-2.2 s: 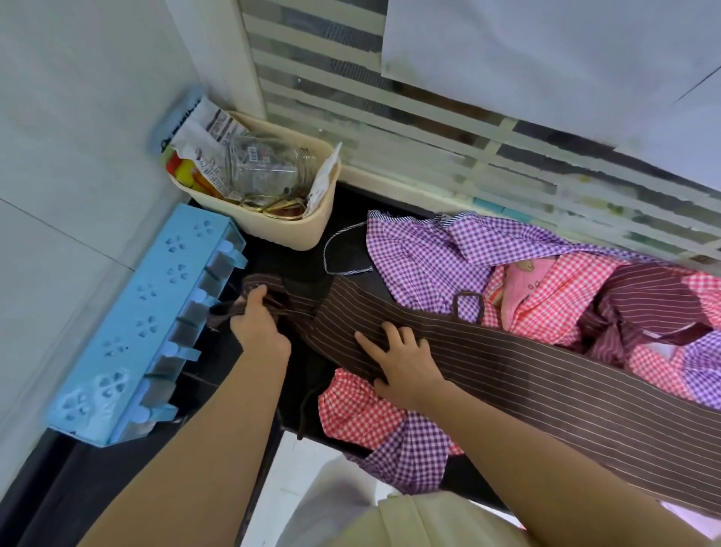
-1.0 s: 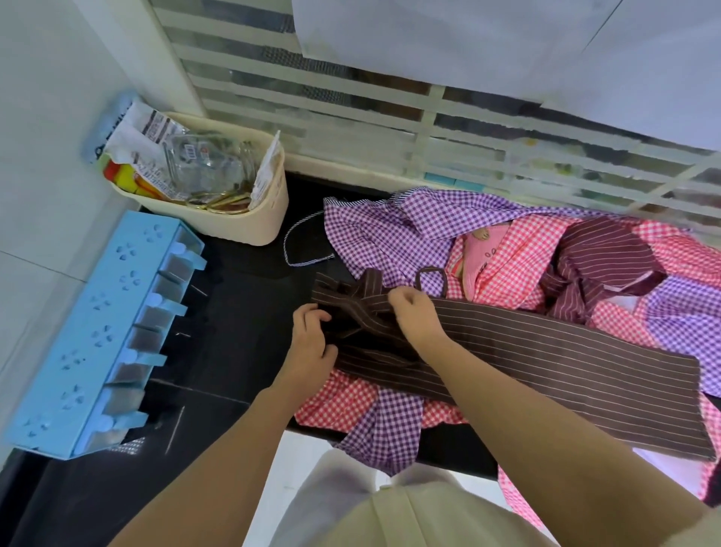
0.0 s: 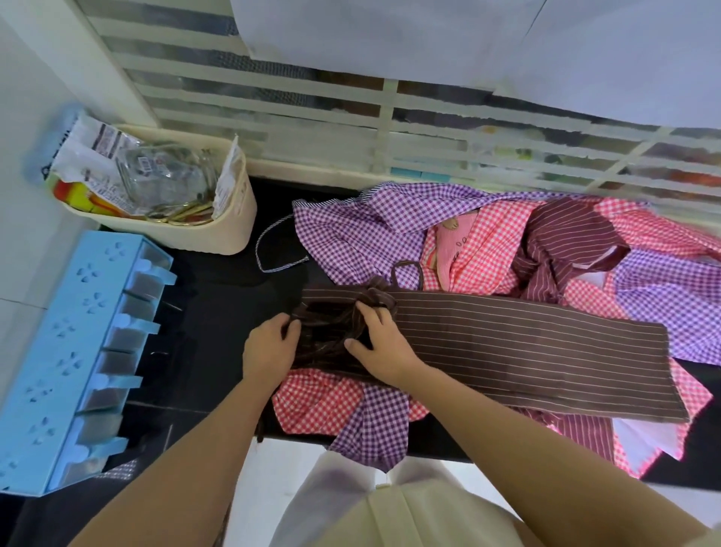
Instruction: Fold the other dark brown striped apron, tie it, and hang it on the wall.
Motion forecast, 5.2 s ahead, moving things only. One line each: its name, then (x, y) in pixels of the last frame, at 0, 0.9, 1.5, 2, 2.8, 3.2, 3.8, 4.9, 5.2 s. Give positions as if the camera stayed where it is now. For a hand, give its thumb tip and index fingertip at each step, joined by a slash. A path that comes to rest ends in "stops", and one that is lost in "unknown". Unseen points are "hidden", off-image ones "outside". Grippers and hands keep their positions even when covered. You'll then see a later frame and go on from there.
dark brown striped apron: (490, 347) (481, 349) (511, 354) (559, 365) (590, 363) (592, 361) (591, 365) (579, 364) (597, 360)
left hand: (293, 319)/(292, 334) (276, 325)/(280, 339) (368, 327)/(369, 321) (484, 325)/(471, 307) (568, 361)/(556, 328) (560, 361)/(544, 355) (570, 330)/(560, 359) (549, 344)/(545, 297) (548, 344)/(538, 296)
right hand: (346, 338)/(358, 299) (351, 310)/(350, 300) (354, 297)/(345, 317) (537, 324)/(522, 324) (665, 348)/(659, 349) (582, 374)/(585, 357) (584, 382)/(574, 357) (565, 327)/(560, 332) (628, 241)/(644, 251)

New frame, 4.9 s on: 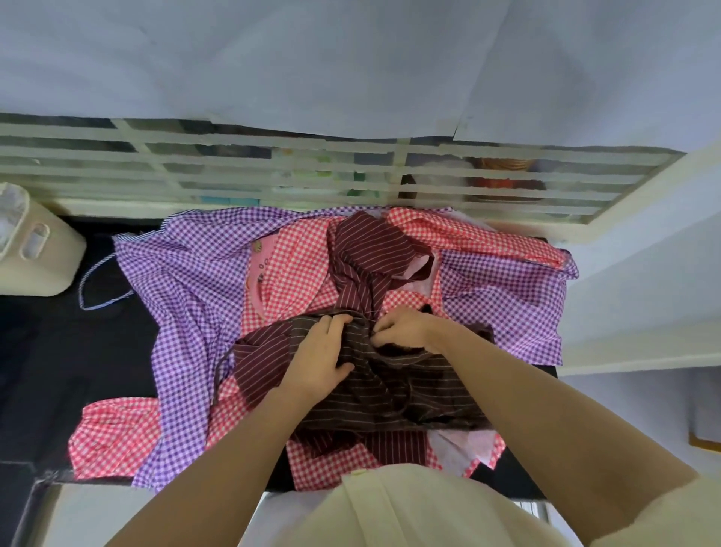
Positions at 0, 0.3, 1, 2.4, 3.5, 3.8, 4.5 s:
dark brown striped apron: (383, 378) (390, 374) (383, 375) (417, 377) (450, 383) (450, 379) (486, 385)
left hand: (355, 360)/(351, 312) (356, 360)/(347, 311) (338, 356)/(333, 336) (406, 414)/(386, 374) (436, 397)/(416, 357) (435, 390)/(417, 351) (484, 399)/(490, 360)
right hand: (370, 340)/(369, 346) (413, 249)/(417, 259) (377, 353)/(374, 350) (409, 350)/(383, 357) (451, 362)/(455, 341) (459, 354)/(459, 333) (489, 411)/(490, 388)

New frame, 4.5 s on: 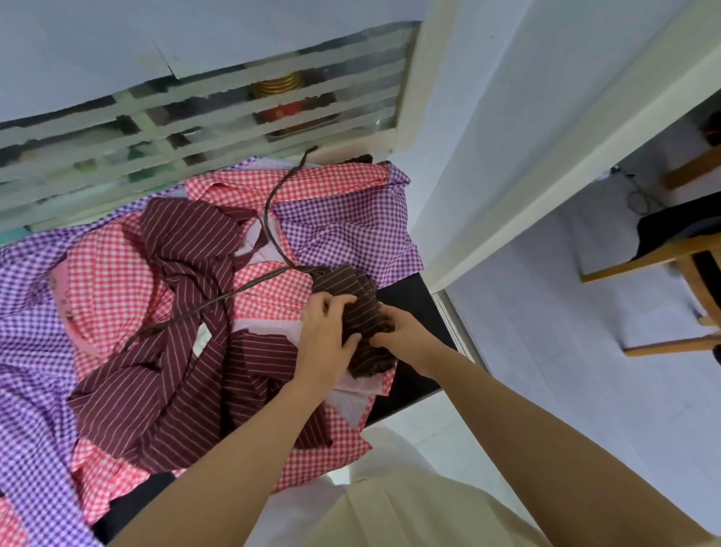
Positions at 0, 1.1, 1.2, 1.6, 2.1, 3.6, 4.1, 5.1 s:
dark brown striped apron: (355, 316) (276, 481) (257, 539) outside outside outside outside outside
left hand: (356, 329)/(348, 292) (278, 450)/(276, 433) (261, 511)/(255, 476) outside outside outside outside outside
right hand: (365, 338)/(365, 316) (269, 492)/(272, 439) (251, 541)/(251, 496) outside outside outside outside outside

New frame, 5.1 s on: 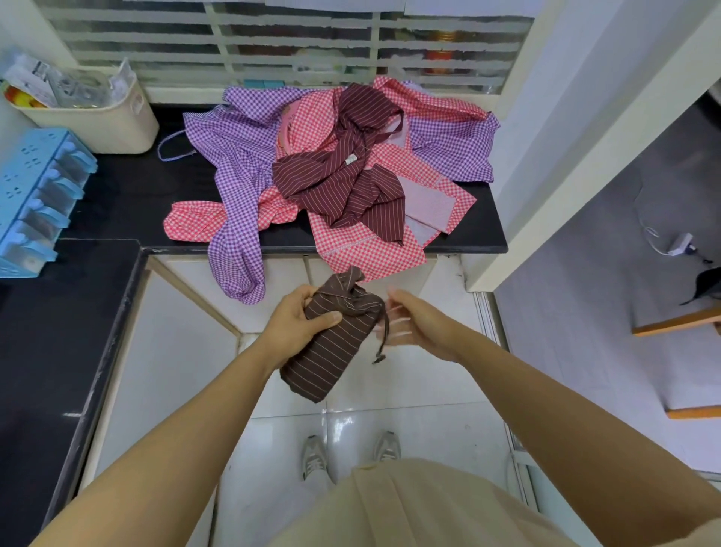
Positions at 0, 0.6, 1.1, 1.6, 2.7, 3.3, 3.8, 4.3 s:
dark brown striped apron: (332, 335) (324, 307) (358, 300) (393, 262) (370, 185) (376, 188) (382, 166) (374, 167)
left hand: (341, 314)/(329, 300) (318, 285)/(307, 285) (348, 281)/(348, 270) (359, 236)/(371, 231) (368, 164)/(377, 167) (364, 165)/(371, 166) (401, 117)/(405, 128) (378, 141)/(387, 141)
right hand: (387, 295)/(382, 312) (335, 319)/(327, 338) (365, 306)/(360, 298) (416, 252)/(401, 248) (390, 191)/(376, 181) (379, 172)/(382, 182) (373, 156)/(371, 159) (382, 166)/(376, 163)

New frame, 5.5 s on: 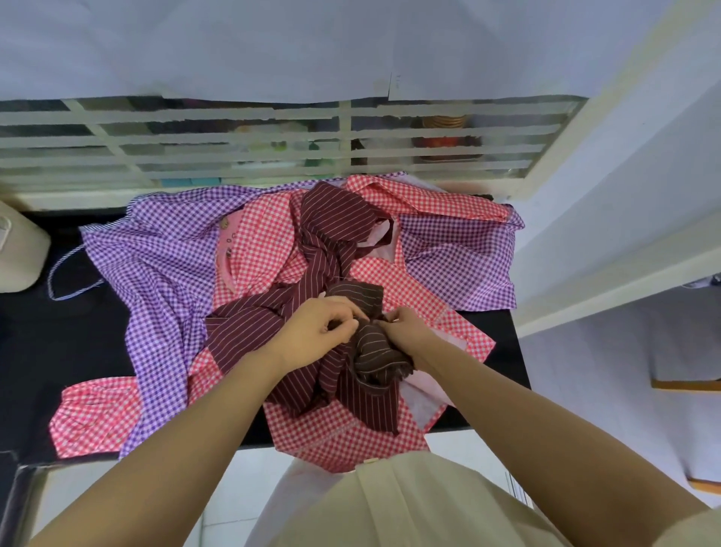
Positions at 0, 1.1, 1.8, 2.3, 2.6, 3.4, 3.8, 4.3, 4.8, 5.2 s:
dark brown striped apron: (368, 335) (335, 305) (346, 358) (328, 299) (340, 296) (353, 305) (352, 334) (355, 342) stops
left hand: (356, 321)/(352, 340) (320, 270)/(317, 291) (350, 315)/(336, 329) (297, 268)/(300, 286) (310, 262)/(317, 286) (329, 271)/(336, 292) (335, 294)/(343, 317) (361, 317)/(365, 328) (368, 333)/(363, 340) (367, 333)/(364, 332)
right hand: (375, 323)/(381, 323) (377, 339)/(365, 341) (360, 283)/(370, 301) (352, 315)/(346, 330) (361, 318)/(350, 303) (372, 298)/(360, 289) (380, 331)/(360, 322) (379, 332)/(371, 327) (367, 314)/(356, 301) (367, 334)/(359, 323)

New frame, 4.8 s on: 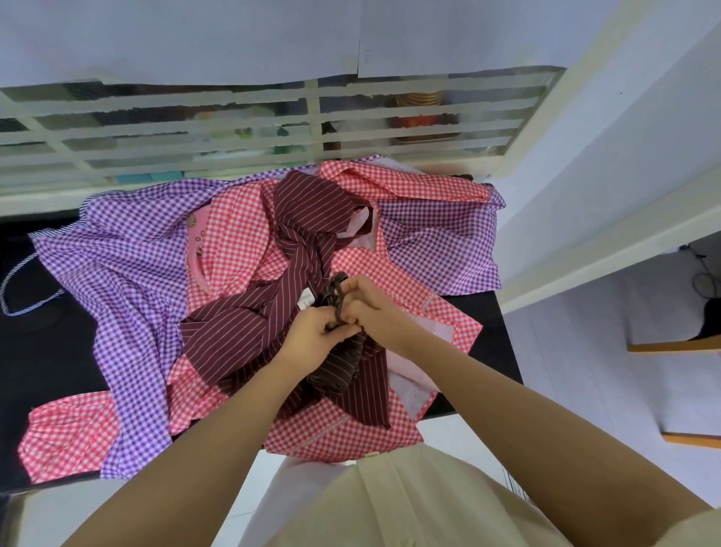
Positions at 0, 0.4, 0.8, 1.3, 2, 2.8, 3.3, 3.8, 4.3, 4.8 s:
left hand: (353, 327)/(348, 335) (352, 327)/(349, 327) (343, 330)/(337, 304) (332, 328)/(339, 324) (317, 325)/(309, 347) (355, 326)/(350, 330) (352, 335)/(344, 340) (344, 319)/(341, 321) (346, 321)/(344, 318) (340, 316)/(340, 316)
right hand: (350, 308)/(338, 296) (352, 327)/(343, 317) (350, 322)/(352, 319) (348, 318)/(346, 325) (367, 321)/(366, 320) (354, 306)/(344, 302) (352, 321)/(347, 321) (350, 335)/(351, 338) (342, 321)/(345, 307) (343, 316)/(354, 316)

